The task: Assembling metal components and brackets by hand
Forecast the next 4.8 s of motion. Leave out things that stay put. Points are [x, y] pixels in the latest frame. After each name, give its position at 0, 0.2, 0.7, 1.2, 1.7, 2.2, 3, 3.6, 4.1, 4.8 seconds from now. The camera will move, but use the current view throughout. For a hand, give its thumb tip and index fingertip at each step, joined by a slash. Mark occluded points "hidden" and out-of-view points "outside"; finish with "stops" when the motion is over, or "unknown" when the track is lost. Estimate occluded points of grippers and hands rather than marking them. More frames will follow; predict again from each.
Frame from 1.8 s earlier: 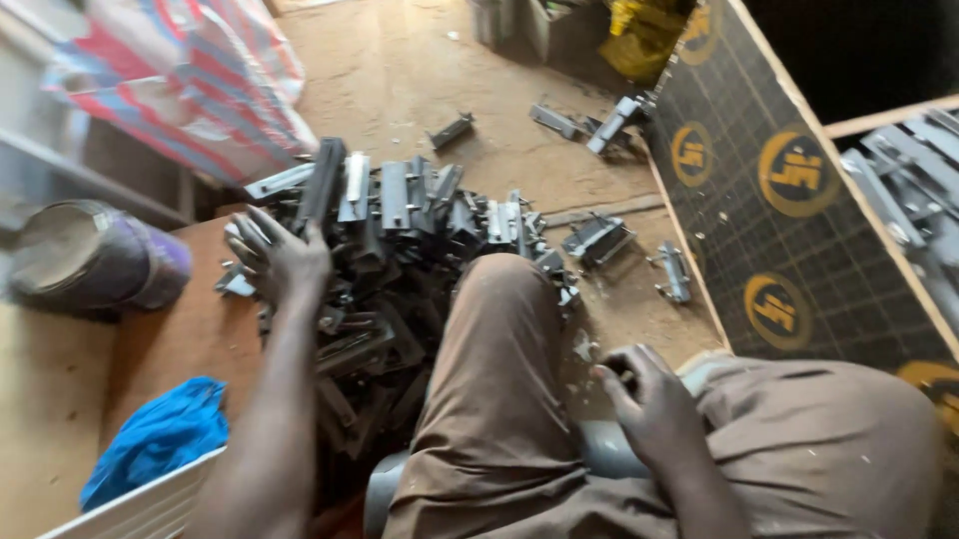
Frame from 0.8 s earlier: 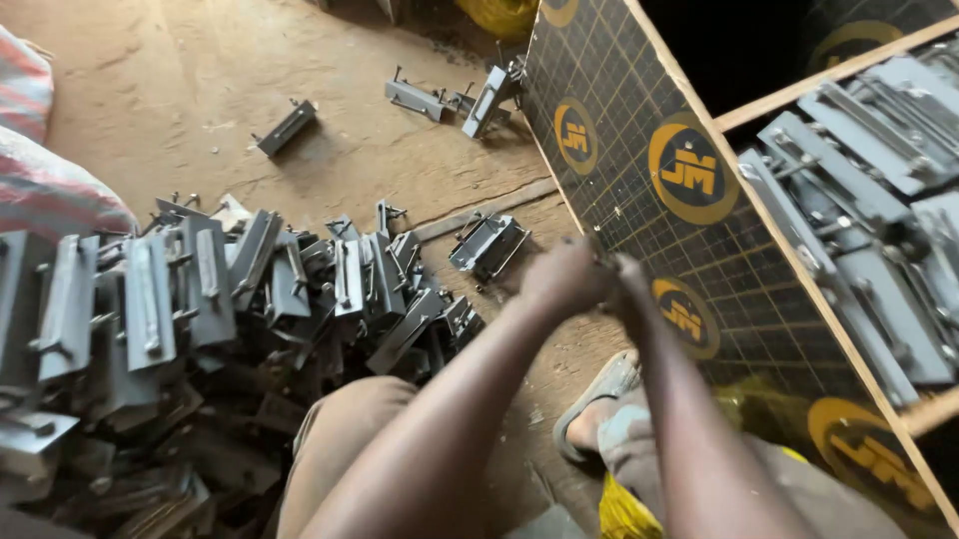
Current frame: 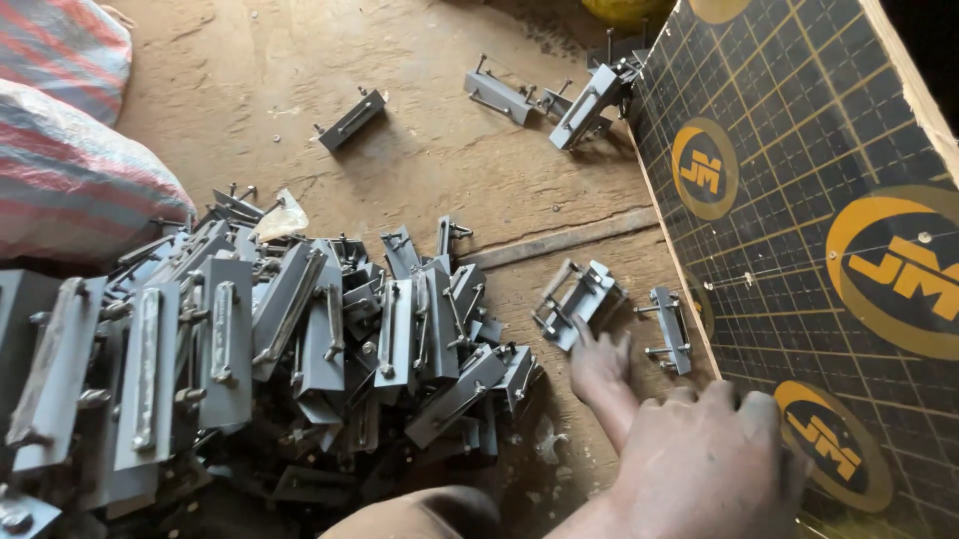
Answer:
grey metal angle bracket with bolts: [581, 304] [603, 345] [628, 376] [652, 406] [925, 532] [780, 408] [766, 387] [819, 396] [897, 410] [847, 396]
left hand: [808, 451]/[757, 436] [812, 477]/[759, 444] [722, 296]/[710, 306] [800, 288]/[785, 307] [890, 303]/[764, 295] [882, 397]/[778, 368] [790, 325]/[774, 324] [827, 372]/[796, 340] [948, 364]/[789, 346] [917, 353]/[820, 353]
right hand: [579, 352]/[563, 319] [596, 369]/[587, 339] [600, 368]/[605, 357] [632, 377]/[639, 386] outside outside/[956, 446] [819, 470]/[843, 410] [845, 454]/[950, 406] outside [955, 426]/[920, 406]

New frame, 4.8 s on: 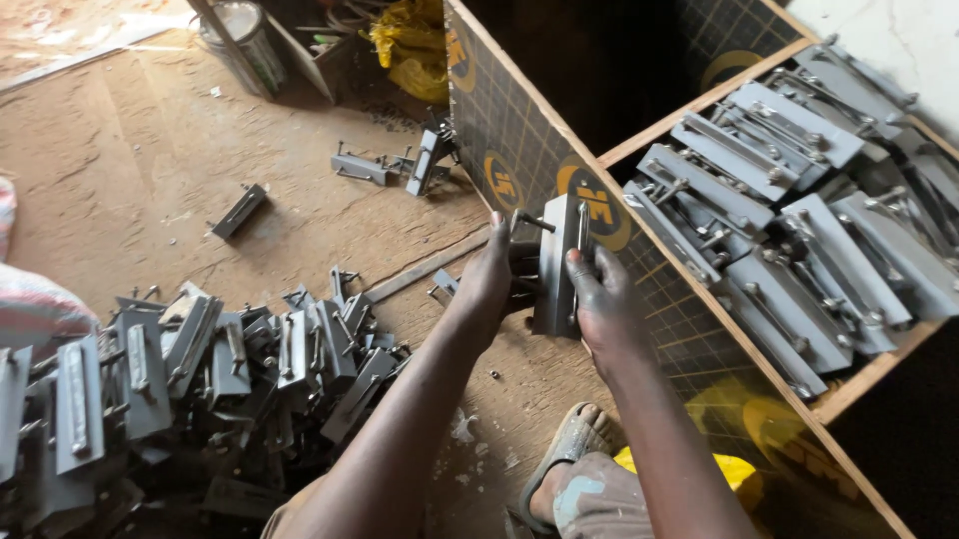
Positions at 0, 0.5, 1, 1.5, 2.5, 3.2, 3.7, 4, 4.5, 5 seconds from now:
grey metal angle bracket with bolts: [559, 266] [521, 281] [516, 282] [485, 268] [498, 277] stops
left hand: [504, 206]/[524, 242] [491, 217]/[518, 260] [551, 222]/[509, 236] [456, 198]/[482, 229] [473, 194]/[512, 229] [471, 199]/[513, 235] [468, 196]/[518, 230] [465, 196]/[515, 231] stops
right hand: [586, 255]/[583, 256] [528, 260]/[532, 253] [544, 284]/[539, 269] [533, 278]/[540, 240] [530, 282]/[544, 271] [511, 302]/[523, 253] [524, 293]/[545, 277] [520, 291]/[535, 276] [522, 288]/[520, 272] [538, 268]/[535, 281]

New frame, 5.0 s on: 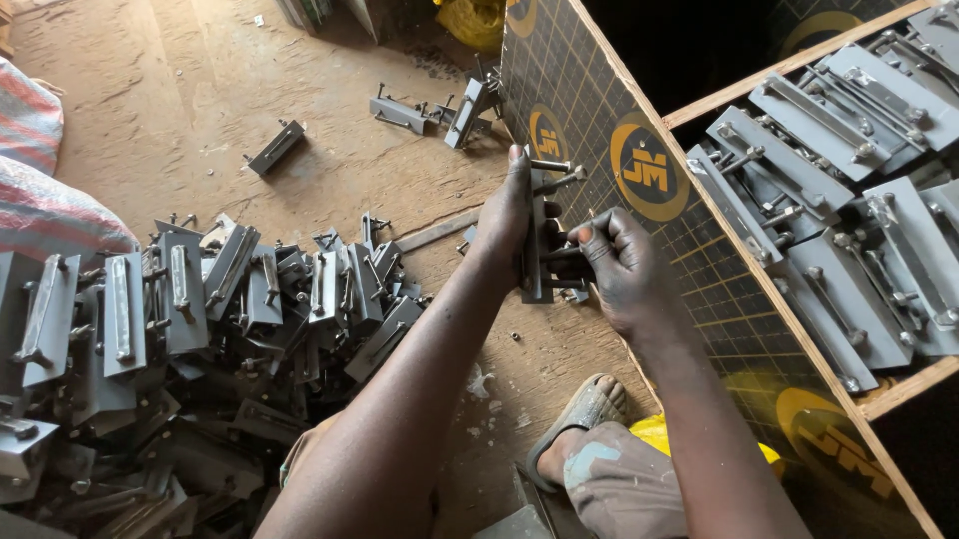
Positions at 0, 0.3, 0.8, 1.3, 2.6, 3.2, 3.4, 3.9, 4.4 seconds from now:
grey metal angle bracket with bolts: [536, 234] [548, 236] [538, 232] [540, 230] [546, 252] stops
left hand: [515, 145]/[552, 187] [523, 141]/[559, 186] [504, 144]/[551, 187] [507, 139]/[551, 184] [585, 165]/[585, 211] [591, 168]/[589, 213] [588, 169]/[586, 214] [585, 163]/[586, 210] [592, 169]/[588, 216]
right hand: [583, 225]/[578, 239] [634, 202]/[601, 229] [575, 245]/[595, 232] [573, 243]/[579, 227] [607, 226]/[626, 202] [616, 221]/[625, 210] [599, 231]/[627, 208] [601, 222]/[622, 212] [611, 222]/[618, 236]

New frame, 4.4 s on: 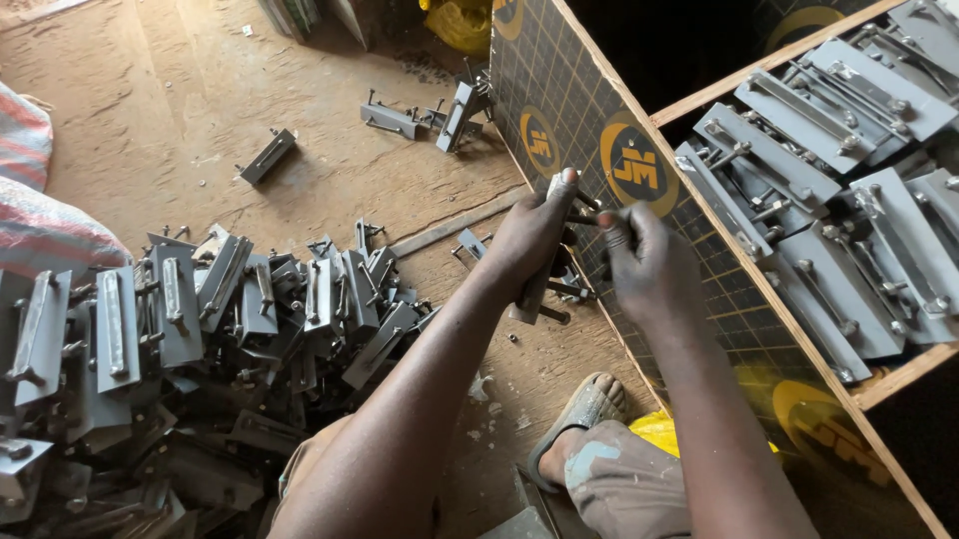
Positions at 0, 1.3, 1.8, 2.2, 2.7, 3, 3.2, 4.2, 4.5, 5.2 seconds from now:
grey metal angle bracket with bolts: [541, 255] [542, 256] [543, 257] [557, 263] [560, 268] [560, 268] [561, 268] [567, 272] [568, 268] [569, 279]
left hand: [582, 169]/[580, 216] [583, 173]/[579, 220] [586, 172]/[580, 219] [603, 173]/[609, 235] [611, 177]/[616, 242] [612, 176]/[618, 241] [612, 176]/[617, 243] [622, 189]/[622, 241] [603, 184]/[614, 240] [585, 188]/[619, 247]
right hand: [603, 222]/[610, 235] [588, 232]/[615, 214] [589, 235]/[614, 217] [633, 231]/[637, 198] [633, 213]/[637, 216] [639, 224]/[627, 211] [629, 251]/[629, 218] [661, 199]/[637, 233] [659, 196]/[636, 212] [630, 213]/[656, 190]

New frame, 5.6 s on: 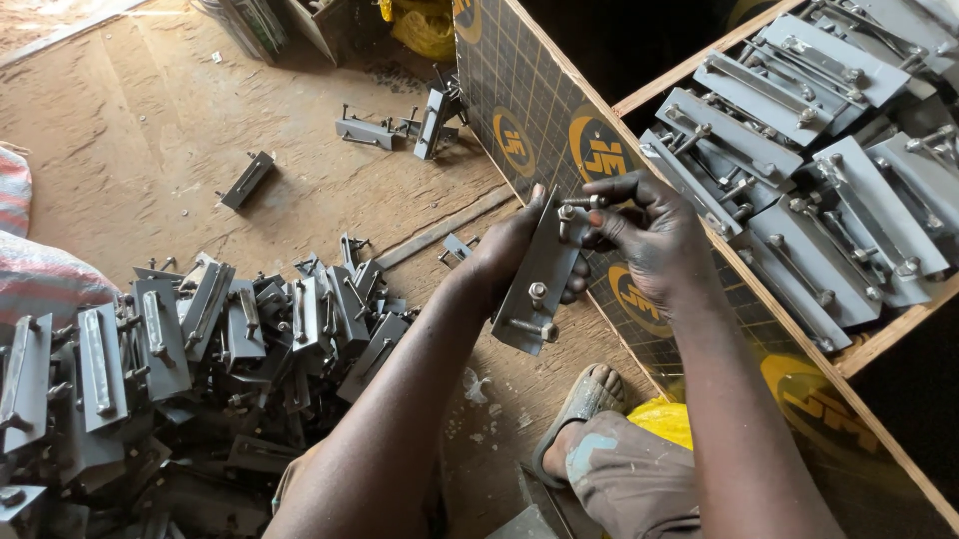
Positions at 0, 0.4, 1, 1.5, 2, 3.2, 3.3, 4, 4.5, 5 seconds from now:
grey metal angle bracket with bolts: [538, 275] [538, 276] [498, 234] [498, 234] [495, 230] stops
left hand: [543, 183]/[587, 245] [545, 184]/[588, 248] [449, 177]/[506, 193] [443, 181]/[501, 192] [438, 182]/[490, 194] [442, 178]/[500, 189] [444, 178]/[504, 190] [453, 166]/[489, 190] [446, 177]/[479, 193] [435, 174]/[481, 194]
right hand: [591, 205]/[598, 188] [588, 208]/[605, 193] [565, 214]/[556, 214] [530, 251]/[530, 225] [528, 249]/[536, 239] [521, 253]/[525, 238] [520, 246]/[532, 249] [526, 245]/[538, 256] [520, 247]/[519, 237] [521, 247]/[525, 266]

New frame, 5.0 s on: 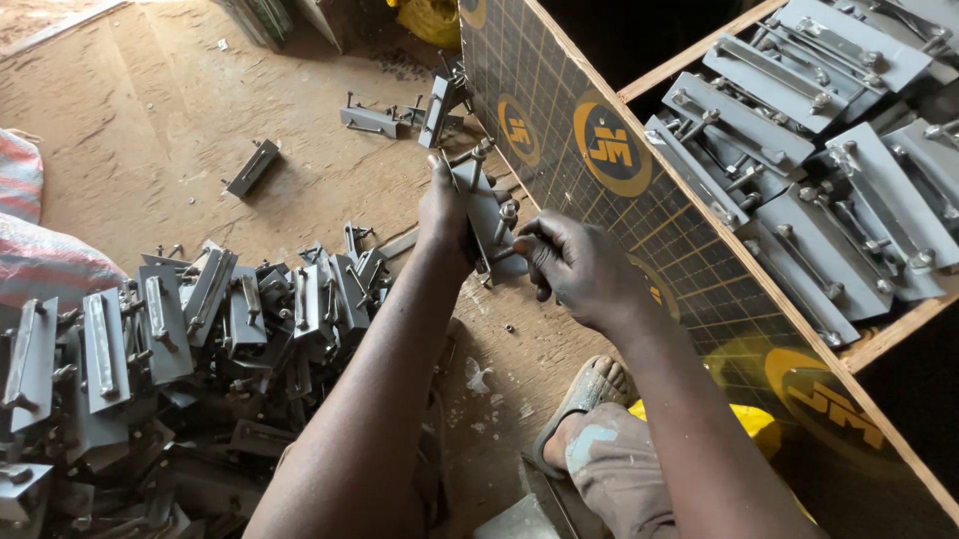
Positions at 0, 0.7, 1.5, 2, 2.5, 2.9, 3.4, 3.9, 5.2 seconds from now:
left hand: [434, 160]/[482, 180] [441, 154]/[490, 177] [444, 154]/[498, 181] [448, 157]/[488, 178] [445, 154]/[493, 182] [447, 152]/[498, 181] [436, 150]/[497, 181] [454, 151]/[494, 184] [459, 144]/[499, 189]
right hand: [518, 234]/[523, 253] [517, 229]/[531, 253] [504, 234]/[527, 269] [514, 241]/[528, 269] [506, 233]/[537, 277] [511, 230]/[539, 282] [510, 250]/[530, 257] [512, 234]/[543, 273] [514, 258]/[520, 240]

